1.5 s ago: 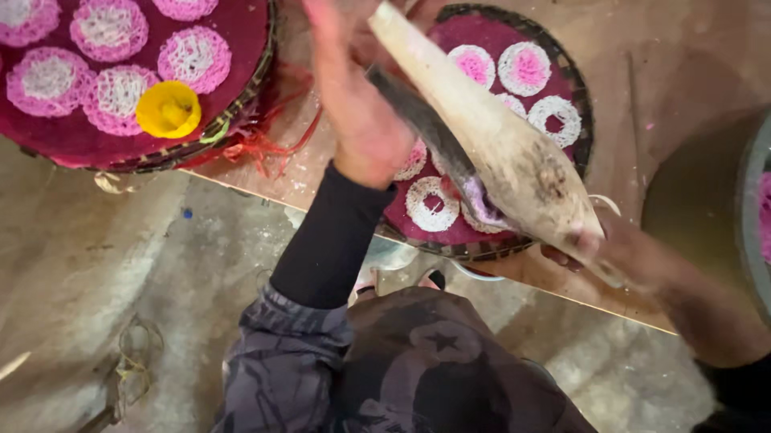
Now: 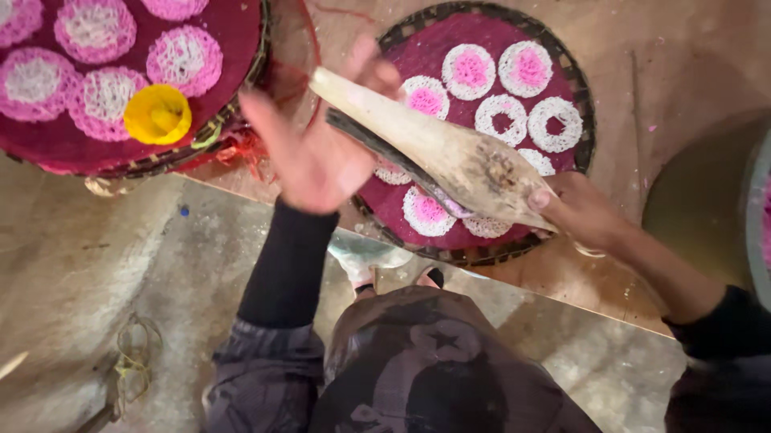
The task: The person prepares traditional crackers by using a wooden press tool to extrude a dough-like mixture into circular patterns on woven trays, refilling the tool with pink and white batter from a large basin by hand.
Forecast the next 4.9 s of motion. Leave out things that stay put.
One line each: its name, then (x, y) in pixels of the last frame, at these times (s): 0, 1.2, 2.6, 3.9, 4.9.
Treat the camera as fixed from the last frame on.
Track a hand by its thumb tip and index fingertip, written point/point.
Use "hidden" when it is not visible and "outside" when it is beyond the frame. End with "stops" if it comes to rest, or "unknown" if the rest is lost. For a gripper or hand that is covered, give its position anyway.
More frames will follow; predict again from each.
pale wooden press plunger with white tube: (464, 162) outside (490, 62) (579, 44) (692, 17)
dark wooden press barrel with red cylinder: (428, 186) (481, 190) (440, 197) (556, 183) (649, 144)
metal dough spoon: hidden hidden outside (755, 262) (720, 207)
left hand: (289, 136)/(380, 74) (487, 236)/(502, 193) (402, 130)/(412, 90) (526, 132)/(517, 85) (703, 101)/(698, 75)
right hand: (528, 194)/(529, 213) (709, 208)/outside (766, 229)/outside (762, 283)/(767, 288) outside/(770, 248)

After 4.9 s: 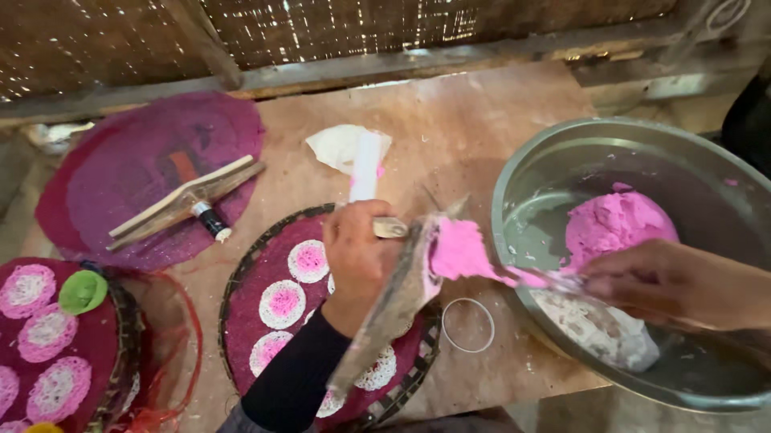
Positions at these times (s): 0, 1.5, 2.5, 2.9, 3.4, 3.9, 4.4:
pale wooden press plunger with white tube: (371, 210) (235, 228) (380, 344) (457, 249) (378, 321) (361, 263) (340, 284)
dark wooden press barrel with red cylinder: (404, 289) (285, 266) (236, 295) (297, 348) (356, 355) (348, 302) (329, 316)
metal dough spoon: (524, 277) (432, 318) hidden hidden hidden hidden hidden
left hand: (417, 247)/(401, 235) (305, 253)/(286, 239) (271, 292)/(281, 265) (340, 344)/(324, 309) (392, 383)/(377, 346) (125, 309)/(186, 247) (190, 288)/(227, 304)
right hand: (593, 293)/(578, 289) (487, 359)/(478, 333) (421, 304)/(332, 357) (458, 299)/(441, 281) (401, 378)/(390, 287) (410, 261)/(409, 286) (387, 280)/(415, 294)

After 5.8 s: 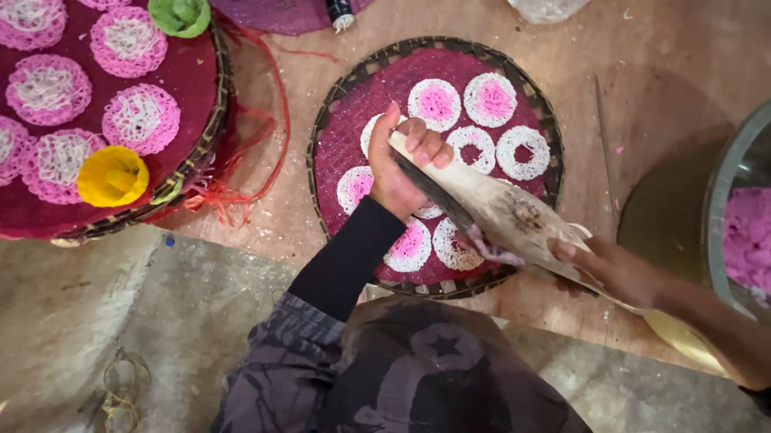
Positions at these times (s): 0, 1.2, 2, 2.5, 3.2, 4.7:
pale wooden press plunger with white tube: (512, 214) (676, 62) (671, 42) (630, 182) (468, 177) (463, 175)
dark wooden press barrel with red cylinder: (476, 235) (622, 62) (623, 49) (596, 166) (439, 208) (424, 190)
round woven tray with white-rimmed crackers: (434, 166) (434, 166) (424, 190) (430, 166) (438, 148) (438, 148)
left hand: (389, 104)/(403, 148) (385, 311)/(380, 297) (343, 274)/(350, 291) (306, 200)/(322, 183) (275, 52)/(347, 80) (414, 210)/(419, 200)
right hand: (561, 243)/(556, 259) (603, 132)/(592, 125) (607, 106)/(583, 112) (573, 239)/(560, 233) (541, 221)/(524, 252) (505, 219)/(501, 231)

